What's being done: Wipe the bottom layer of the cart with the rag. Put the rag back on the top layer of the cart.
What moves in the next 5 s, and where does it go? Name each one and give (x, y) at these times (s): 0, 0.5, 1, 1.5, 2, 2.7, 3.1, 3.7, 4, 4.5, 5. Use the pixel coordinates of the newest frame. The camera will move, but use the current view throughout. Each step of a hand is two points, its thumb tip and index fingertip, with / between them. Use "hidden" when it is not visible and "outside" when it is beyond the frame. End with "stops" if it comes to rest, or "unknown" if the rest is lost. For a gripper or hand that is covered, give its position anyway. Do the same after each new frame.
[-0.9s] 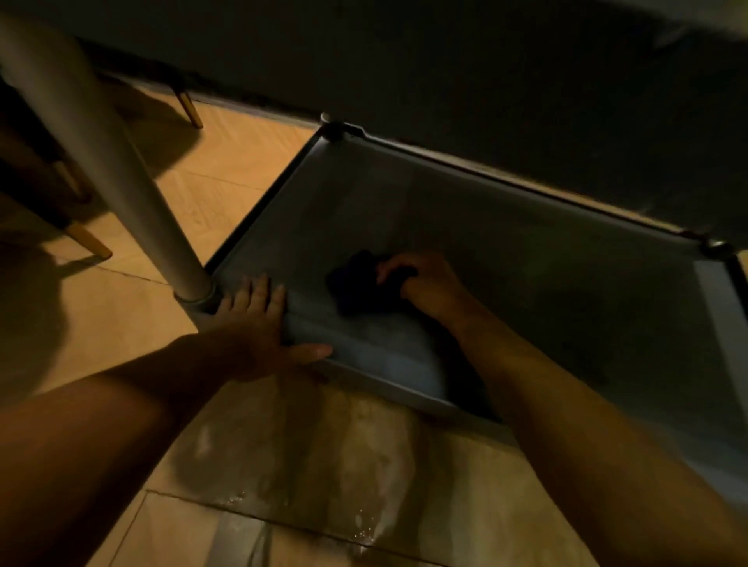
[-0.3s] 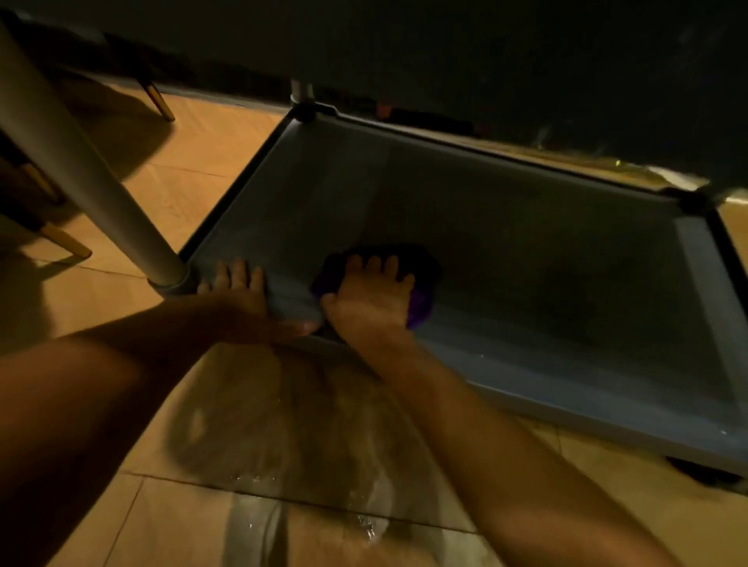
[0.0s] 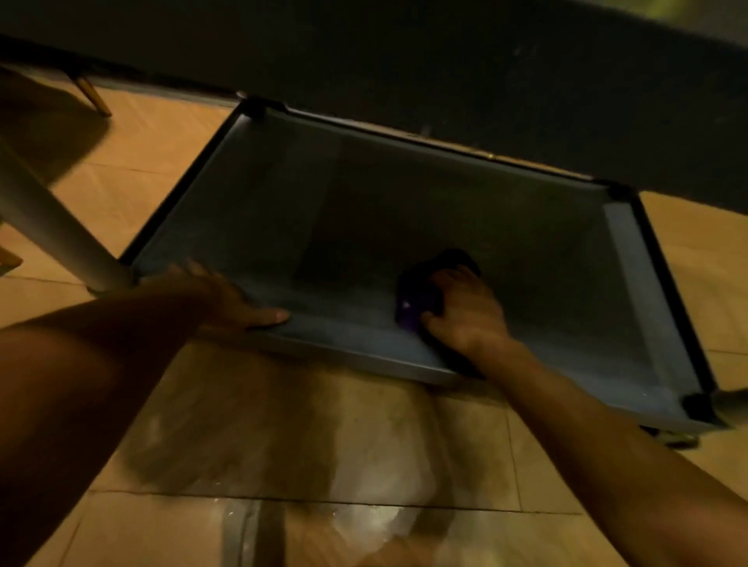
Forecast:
purple rag: (435, 292) (492, 293) (534, 297) (538, 293) (564, 305) (680, 376) hidden hidden hidden hidden hidden
left hand: (292, 314)/(220, 262) (327, 327)/(267, 261) (365, 339)/(326, 269) (422, 354)/(388, 273) (446, 343)/(404, 274) (559, 369)/(542, 340) unknown
right hand: (422, 315)/(430, 283) (494, 313)/(502, 285) (531, 331)/(528, 303) (539, 324)/(541, 298) (574, 342)/(568, 311) (672, 366)/(707, 353) unknown

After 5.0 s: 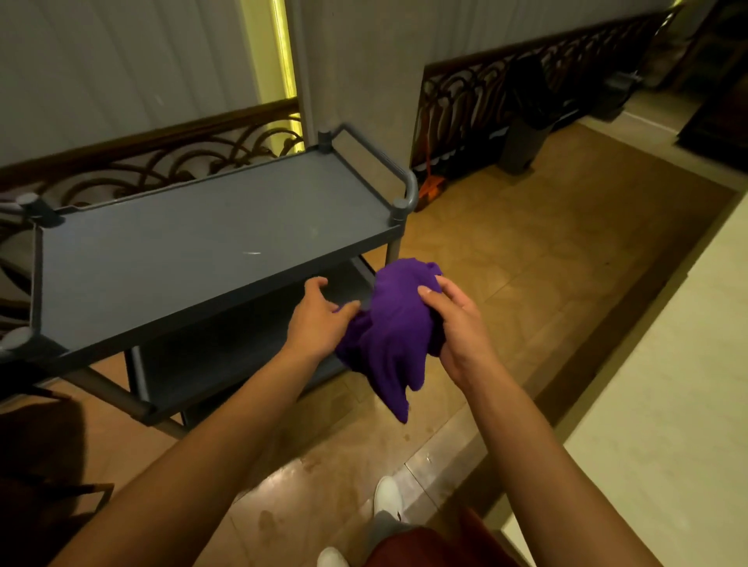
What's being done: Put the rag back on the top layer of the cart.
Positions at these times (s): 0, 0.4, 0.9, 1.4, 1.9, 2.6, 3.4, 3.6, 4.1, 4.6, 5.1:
purple rag: (396, 331) (383, 302) (389, 303) (443, 234) (494, 168) (534, 113) (485, 78) (456, 65) (391, 69) (366, 71) (366, 118)
left hand: (356, 300)/(332, 285) (374, 263)/(379, 258) (397, 235)/(385, 245) (449, 195)/(444, 215) (507, 130)/(496, 155) (537, 92)/(537, 100) (488, 77)/(474, 60) (461, 56)/(448, 47) (381, 46)/(370, 53) (351, 34)/(339, 56) (363, 108)/(355, 123)
right hand: (416, 288)/(414, 276) (389, 277)/(413, 283) (391, 303)/(391, 285) (442, 207)/(429, 209) (506, 180)/(489, 191) (562, 76)/(554, 80) (496, 64)/(478, 83) (460, 71)/(448, 76) (396, 62)/(375, 66) (360, 58)/(346, 65) (362, 106)/(348, 116)

